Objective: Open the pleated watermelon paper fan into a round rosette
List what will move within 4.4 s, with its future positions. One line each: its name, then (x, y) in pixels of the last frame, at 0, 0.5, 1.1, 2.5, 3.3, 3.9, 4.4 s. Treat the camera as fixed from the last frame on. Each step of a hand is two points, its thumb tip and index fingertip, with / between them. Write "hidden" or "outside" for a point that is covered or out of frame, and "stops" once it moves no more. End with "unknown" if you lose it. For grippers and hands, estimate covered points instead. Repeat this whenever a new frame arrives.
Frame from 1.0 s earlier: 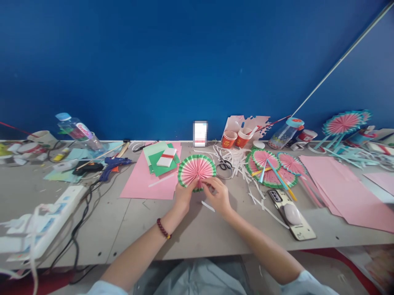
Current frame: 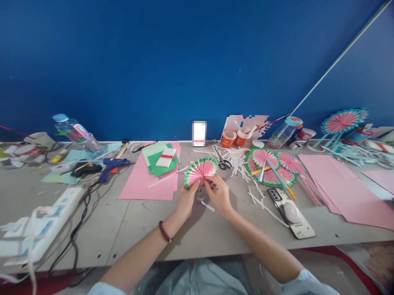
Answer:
left hand: (200, 181)/(199, 180) (201, 181)/(200, 180) (207, 186)/(204, 181) (198, 180)/(198, 176) (193, 176)/(194, 174) (191, 175)/(192, 174) (189, 173)/(191, 173)
right hand: (207, 183)/(203, 180) (207, 183)/(203, 180) (211, 181)/(208, 180) (210, 180)/(208, 182) (211, 178)/(208, 177) (212, 177)/(210, 178) (216, 175)/(213, 177)

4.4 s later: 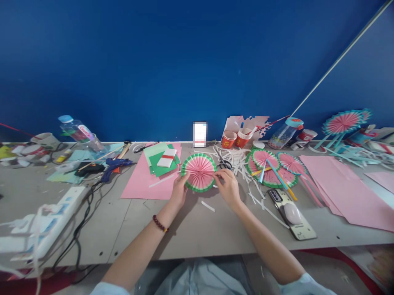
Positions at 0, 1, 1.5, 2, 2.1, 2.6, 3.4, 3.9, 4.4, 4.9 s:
left hand: (190, 173)/(192, 173) (184, 170)/(183, 166) (189, 173)/(191, 171) (190, 174)/(191, 173) (189, 174)/(191, 173) (189, 174)/(190, 166) (188, 172)/(188, 172) (176, 166)/(177, 167) (159, 172)/(161, 171) (158, 172)/(159, 170)

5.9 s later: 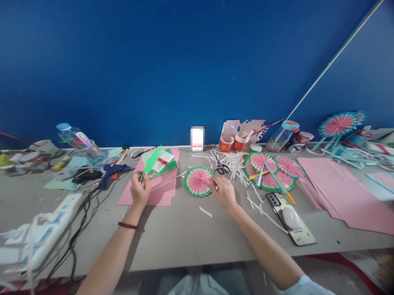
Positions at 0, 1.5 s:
green paper sheet: (151, 161) (140, 158)
right hand: (213, 181)/(211, 184) (169, 167)/(161, 161)

